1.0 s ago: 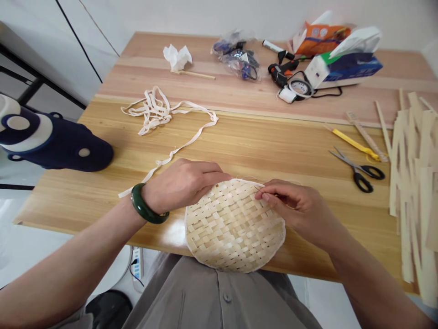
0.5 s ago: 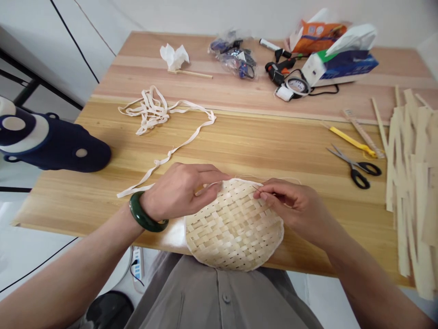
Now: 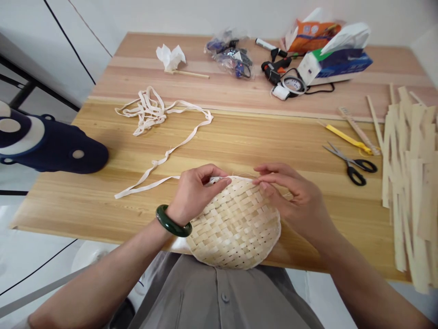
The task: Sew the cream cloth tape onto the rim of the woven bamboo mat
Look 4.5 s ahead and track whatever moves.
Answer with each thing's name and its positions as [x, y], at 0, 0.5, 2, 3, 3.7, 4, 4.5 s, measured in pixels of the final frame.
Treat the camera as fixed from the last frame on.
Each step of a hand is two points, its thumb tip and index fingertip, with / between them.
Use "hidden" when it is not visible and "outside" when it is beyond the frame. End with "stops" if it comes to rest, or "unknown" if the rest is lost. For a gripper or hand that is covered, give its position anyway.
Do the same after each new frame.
sewing needle with thread: [255, 179] [243, 172] [239, 176] [240, 175] [253, 175] [242, 174] [242, 172]
left hand: [232, 180]/[226, 181] [236, 178]/[230, 180] [238, 176]/[233, 184] [238, 178]/[236, 182] stops
right hand: [263, 184]/[254, 185] [250, 175]/[241, 171] [243, 183]/[242, 184] [244, 185]/[237, 180] [252, 184]/[245, 175] [244, 181]/[244, 181] [244, 179]/[245, 183]

